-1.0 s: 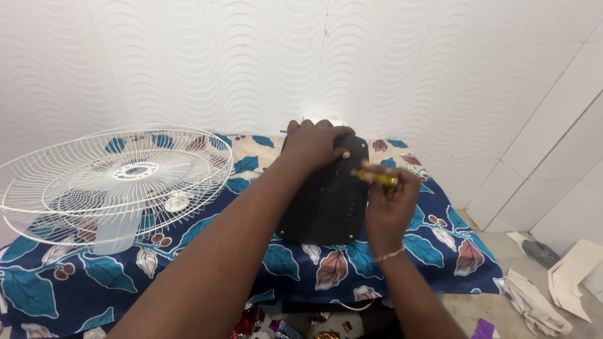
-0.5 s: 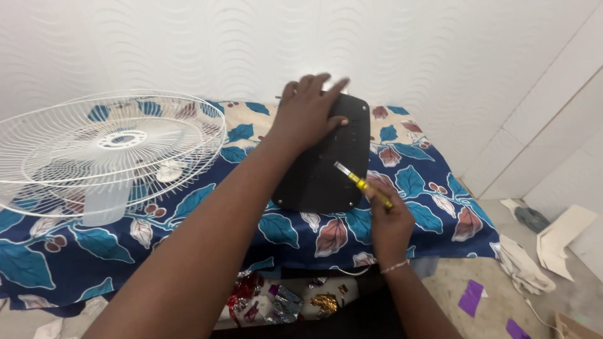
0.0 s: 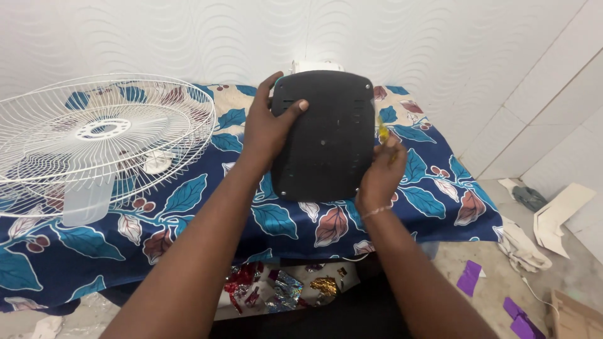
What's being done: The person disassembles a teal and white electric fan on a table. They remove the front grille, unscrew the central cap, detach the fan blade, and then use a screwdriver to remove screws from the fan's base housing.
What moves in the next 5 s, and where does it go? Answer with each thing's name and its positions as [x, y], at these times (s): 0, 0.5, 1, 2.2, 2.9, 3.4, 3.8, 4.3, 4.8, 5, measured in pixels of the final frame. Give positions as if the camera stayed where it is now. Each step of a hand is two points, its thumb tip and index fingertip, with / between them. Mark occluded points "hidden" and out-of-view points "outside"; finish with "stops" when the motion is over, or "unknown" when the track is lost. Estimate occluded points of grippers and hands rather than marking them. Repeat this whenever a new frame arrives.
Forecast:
teal and white fan body with black base: [323, 135] [368, 125] [382, 112] [395, 123] stops
yellow-handled screwdriver: [383, 132] [428, 115] [443, 99] [460, 156] stops
left hand: [305, 107]/[279, 75] [359, 119]/[333, 75] [401, 127]/[371, 92] [416, 108]/[421, 75] [415, 110]/[426, 71] [416, 110]/[425, 69] [416, 109]/[425, 68] [415, 109]/[424, 68] [414, 108]/[422, 69] [413, 106]/[419, 70]
right hand: [392, 139]/[383, 140] [431, 111]/[426, 116] [445, 94]/[443, 100] [480, 146]/[469, 150] [478, 148]/[475, 153] [482, 148]/[483, 156] [484, 148]/[483, 157] [483, 146]/[485, 155] [482, 152]/[489, 149] [479, 149]/[485, 151]

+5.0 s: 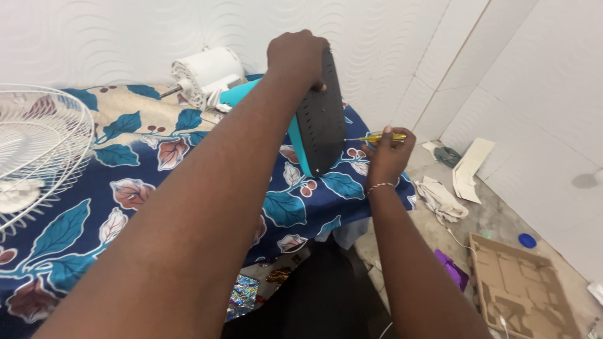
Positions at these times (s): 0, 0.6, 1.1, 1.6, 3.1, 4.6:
left hand: [319, 91]/[319, 51] [319, 90]/[319, 51] [319, 90]/[318, 51] [318, 91]/[316, 51] [319, 91]/[321, 45] [322, 81]/[324, 63]

